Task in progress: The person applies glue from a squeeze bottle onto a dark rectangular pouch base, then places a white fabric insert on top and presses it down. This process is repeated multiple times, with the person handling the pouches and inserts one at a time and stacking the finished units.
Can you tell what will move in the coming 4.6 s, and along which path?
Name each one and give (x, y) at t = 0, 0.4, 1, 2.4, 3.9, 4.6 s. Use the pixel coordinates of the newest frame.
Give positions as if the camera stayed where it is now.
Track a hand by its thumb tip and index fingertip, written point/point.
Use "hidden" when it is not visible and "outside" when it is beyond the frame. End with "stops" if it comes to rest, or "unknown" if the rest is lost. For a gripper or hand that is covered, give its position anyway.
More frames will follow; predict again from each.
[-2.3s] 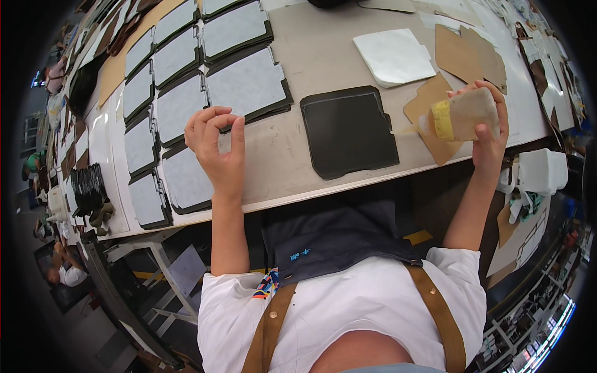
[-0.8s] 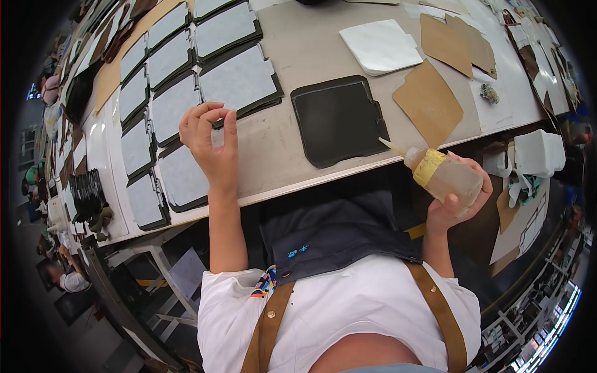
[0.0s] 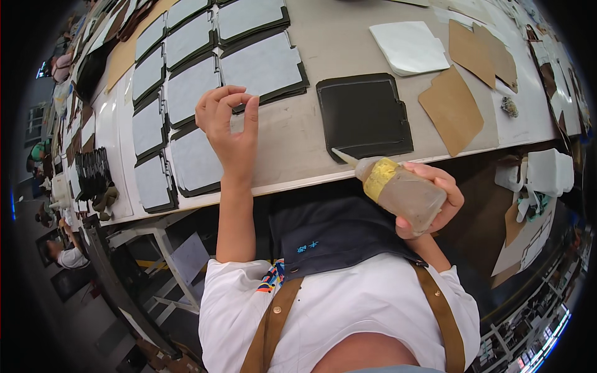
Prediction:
glue squeeze bottle with yellow tape: (399, 189) (491, 148) (489, 134) stops
white fabric insert: (409, 48) (409, 48) (411, 45) (361, 98) (362, 115) (360, 114)
left hand: (257, 99)/(251, 101) (254, 100)/(249, 103) (278, 103)/(280, 100) (340, 85)/(352, 80) (336, 128)/(331, 108) (333, 127)/(329, 106)
right hand: (383, 226)/(442, 180) (517, 178)/(511, 144) (408, 74)/(408, 65) (419, 129)/(431, 97) (389, 106)/(396, 102) (392, 108)/(392, 95)

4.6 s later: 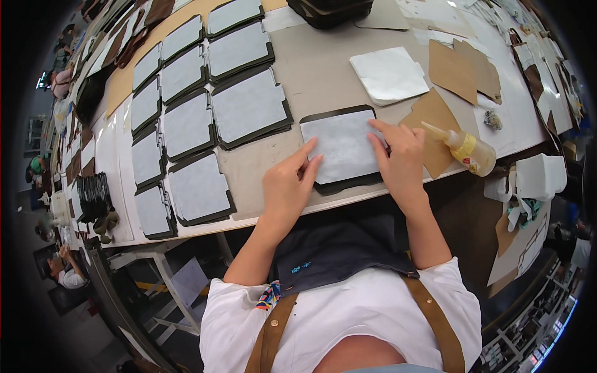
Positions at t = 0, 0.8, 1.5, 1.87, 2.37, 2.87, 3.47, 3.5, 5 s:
white fabric insert: (342, 146) (346, 146) (344, 146) (342, 144) (198, 187) stops
left hand: (318, 159)/(314, 140) (311, 157)/(308, 135) (314, 172)/(316, 145) (333, 203)/(338, 161) (325, 217)/(320, 163) (318, 199)/(309, 157) (316, 198)/(314, 181) (314, 195)/(311, 181) (174, 181)/(164, 171)
right hand: (373, 137)/(373, 125) (374, 140)/(377, 118) (371, 177)/(383, 126) (360, 208)/(369, 150) (363, 209)/(378, 152) (361, 189)/(362, 171) (362, 183)/(360, 182) (362, 183)/(360, 182) (487, 144)/(501, 135)

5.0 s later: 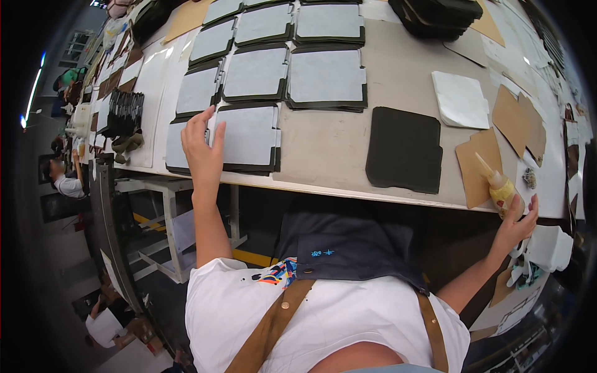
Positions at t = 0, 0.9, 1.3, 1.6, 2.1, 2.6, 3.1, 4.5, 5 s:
glue squeeze bottle with yellow tape: (505, 194) (494, 170) (487, 169) (486, 169) (483, 170) (458, 161) (425, 145) (450, 161) (502, 142)
left hand: (221, 123)/(214, 109) (367, 153)/(373, 131) (366, 152)/(373, 130) (366, 152)/(373, 131) (362, 149)/(370, 128) (360, 146)/(368, 129) (359, 143)/(366, 128) (354, 140)/(360, 125) (354, 140)/(360, 126)
right hand: (518, 195)/(533, 192) (488, 180)/(520, 169) (484, 177)/(512, 170) (486, 176)/(512, 169) (481, 176)/(510, 170) (449, 168)/(488, 156) (413, 160)/(459, 133) (476, 177)/(479, 122) (518, 153)/(526, 126)

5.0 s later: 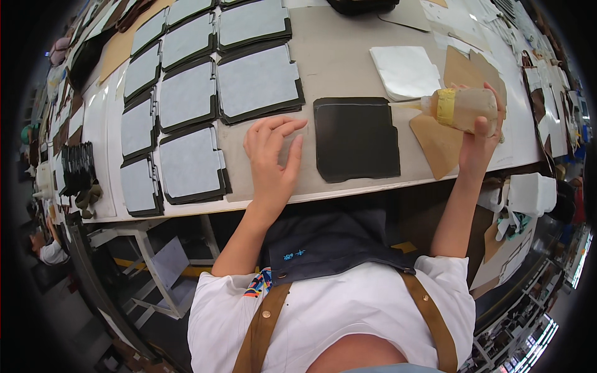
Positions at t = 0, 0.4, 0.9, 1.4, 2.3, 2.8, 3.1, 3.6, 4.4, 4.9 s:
glue squeeze bottle with yellow tape: (461, 109) (456, 107) (459, 124) (462, 136) (459, 153) (457, 202) (445, 209) (421, 211) (480, 169) (479, 161)
right hand: (481, 118)/(485, 86) (472, 116)/(477, 80) (474, 137)/(478, 93) (479, 151)/(483, 101) (477, 171)/(478, 113) (473, 225)/(484, 191) (449, 233)/(476, 203) (418, 242)/(461, 204) (503, 196)/(497, 165) (426, 109)/(430, 92)

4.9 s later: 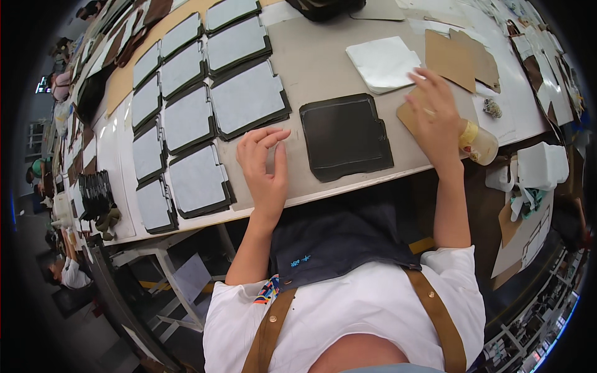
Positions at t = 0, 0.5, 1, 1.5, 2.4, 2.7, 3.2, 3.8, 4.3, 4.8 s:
white fabric insert: (383, 64) (384, 62) (499, 61) (344, 107) (353, 138) (344, 133) stops
left hand: (282, 146)/(286, 136) (354, 113)/(363, 95) (365, 85)/(368, 67) (312, 97)/(329, 92) (323, 152)/(316, 118) (317, 148)/(315, 126) (319, 148)/(314, 129) (316, 148)/(311, 128) (316, 153)/(310, 130) (320, 153)/(313, 124)
right hand: (411, 97)/(411, 79) (384, 81)/(390, 79) (523, 72)/(521, 70) (342, 178)/(342, 157) (385, 128)/(387, 128) (373, 122)/(378, 120) (374, 122)/(378, 115) stops

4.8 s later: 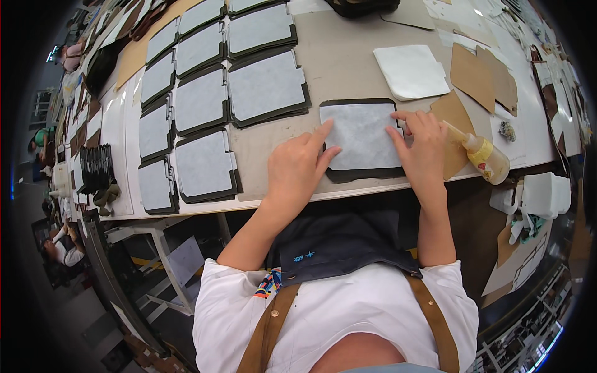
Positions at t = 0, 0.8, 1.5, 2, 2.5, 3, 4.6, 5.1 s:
dark rectangular pouch base: (362, 139) (362, 139) (362, 139) (362, 139) (362, 139) (362, 139) (248, 152) (158, 52)
white fabric insert: (361, 136) (362, 136) (359, 136) (359, 136) (359, 135) (360, 137) (247, 149) (158, 51)
left hand: (334, 151)/(331, 121) (340, 153)/(331, 115) (307, 161)/(337, 140) (291, 169)/(331, 151) (339, 216)/(350, 163) (325, 202)/(326, 164) (220, 153)/(222, 143) (134, 60)/(141, 59)
right hand: (391, 130)/(396, 117) (393, 130)/(398, 116) (390, 160)/(388, 129) (385, 180)/(381, 143) (360, 217)/(363, 162) (390, 169)/(419, 122) (425, 152)/(427, 142) (430, 156)/(431, 142)

